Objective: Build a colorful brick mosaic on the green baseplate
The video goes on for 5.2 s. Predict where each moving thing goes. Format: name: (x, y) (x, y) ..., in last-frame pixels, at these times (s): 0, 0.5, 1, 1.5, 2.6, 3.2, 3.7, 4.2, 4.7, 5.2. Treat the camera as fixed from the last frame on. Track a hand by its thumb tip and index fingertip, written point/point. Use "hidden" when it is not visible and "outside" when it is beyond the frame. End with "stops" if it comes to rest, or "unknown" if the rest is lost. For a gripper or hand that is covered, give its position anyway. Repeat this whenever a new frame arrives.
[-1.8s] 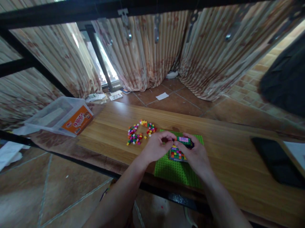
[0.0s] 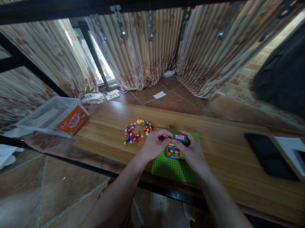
small orange brick: hidden hidden hidden hidden hidden hidden (167, 131) (175, 135) stops
left hand: (171, 140)/(173, 139) (172, 141)/(174, 139) (142, 129)/(147, 131) (137, 126)/(142, 120) (139, 136)/(140, 136) (138, 131)/(140, 133) (166, 132)/(168, 132) (175, 136)/(176, 136) (172, 138)/(174, 140) (172, 138)/(176, 136)
right hand: (172, 138)/(178, 132) (172, 139)/(177, 133) (186, 133)/(185, 132) (185, 133)/(182, 134) (185, 134)/(181, 135) (184, 133)/(181, 134) (181, 135)/(180, 131) (177, 137)/(175, 137) (209, 128)/(206, 127) (178, 138)/(175, 136)

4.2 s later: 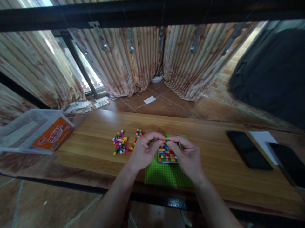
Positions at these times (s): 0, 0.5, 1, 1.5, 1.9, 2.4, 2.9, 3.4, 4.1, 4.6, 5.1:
small orange brick: (163, 141) (163, 142) (164, 141) (165, 139) (165, 146) (163, 147) (163, 147) hidden hidden hidden hidden
left hand: (164, 142)/(165, 142) (162, 144)/(164, 145) (162, 144)/(165, 142) (165, 142)/(167, 141) (154, 139)/(157, 138) (160, 144)/(163, 143) (160, 143)/(163, 143) (127, 126)/(128, 128) (106, 132)/(110, 131) (108, 132)/(112, 132) (137, 147)/(140, 139)
right hand: (166, 143)/(164, 143) (194, 131)/(192, 130) (167, 144)/(164, 141) (167, 142)/(163, 140) (169, 146)/(164, 147) (166, 145)/(165, 146) (165, 146)/(166, 147) (143, 168)/(132, 160) (133, 149)/(130, 148) (133, 148)/(131, 150) (135, 142)/(135, 141)

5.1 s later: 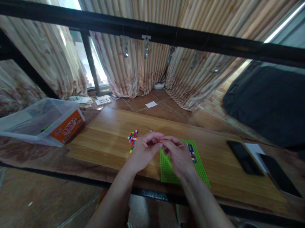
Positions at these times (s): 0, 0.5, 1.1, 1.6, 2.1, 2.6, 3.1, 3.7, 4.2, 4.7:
left hand: (163, 145)/(164, 138) (176, 151)/(179, 140) (169, 144)/(170, 141) (173, 150)/(176, 145) (173, 150)/(176, 146) (152, 139)/(156, 137) (145, 142)/(149, 143) (172, 149)/(173, 149) (190, 157)/(185, 157) (157, 144)/(160, 146)
right hand: (161, 140)/(159, 140) (178, 149)/(175, 148) (184, 149)/(184, 149) (182, 149)/(184, 147) (182, 148)/(184, 145) (197, 143)/(196, 142) (194, 143)/(193, 143) (186, 151)/(185, 148) (188, 154)/(187, 156) (195, 149)/(191, 147)

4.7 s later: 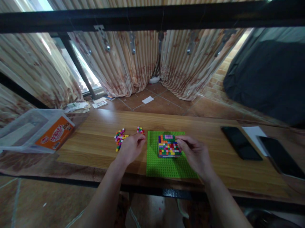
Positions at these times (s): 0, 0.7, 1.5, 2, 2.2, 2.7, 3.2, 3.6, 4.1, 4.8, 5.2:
small orange brick: hidden hidden (138, 138) (149, 145) (158, 143) (169, 142) hidden hidden hidden hidden hidden
left hand: (143, 140)/(147, 142) (133, 141)/(139, 140) (138, 142)/(141, 138) (150, 147)/(151, 141) (155, 146)/(155, 139) (161, 139)/(162, 134) (168, 141)/(167, 135) (169, 141)/(169, 136) (169, 140)/(169, 136) (169, 141)/(169, 137) (167, 134)/(169, 136)
right hand: (178, 141)/(174, 140) (177, 143)/(172, 141) (143, 151)/(138, 147) (151, 148)/(146, 146) (162, 144)/(158, 143) (172, 143)/(168, 142) (171, 142)/(169, 140) (171, 142)/(170, 140) (172, 142)/(170, 144) (174, 141)/(172, 141) (176, 135)/(174, 136)

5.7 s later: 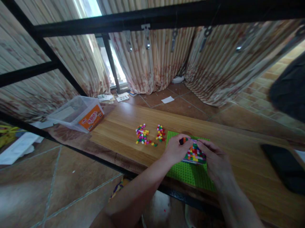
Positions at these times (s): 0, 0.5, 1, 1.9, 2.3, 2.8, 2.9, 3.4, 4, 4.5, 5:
left hand: (193, 142)/(193, 140) (145, 133)/(149, 133) (148, 133)/(150, 134) (194, 144)/(196, 143) (179, 135)/(181, 132) (184, 140)/(188, 137) (184, 140)/(188, 137) (185, 141)/(188, 138) (159, 133)/(163, 133) (155, 133)/(158, 134) (157, 136)/(160, 138)
right hand: (197, 142)/(198, 141) (203, 141)/(202, 141) (203, 141)/(202, 141) (196, 145)/(194, 142) (200, 145)/(199, 144) (194, 145)/(196, 145) (195, 145)/(197, 144) (193, 146)/(197, 142) (204, 142)/(204, 140) (201, 141)/(201, 141) (202, 142)/(201, 141)

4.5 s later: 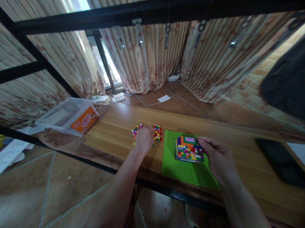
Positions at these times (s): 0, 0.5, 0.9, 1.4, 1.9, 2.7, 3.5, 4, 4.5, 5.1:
left hand: (151, 133)/(155, 135) (154, 136)/(157, 138) (142, 134)/(149, 132) (136, 136)/(140, 134) (134, 135)/(139, 133) (132, 132)/(136, 130) (133, 137)/(134, 138) (134, 139)/(135, 140) (135, 137)/(136, 137) (133, 139)/(137, 140)

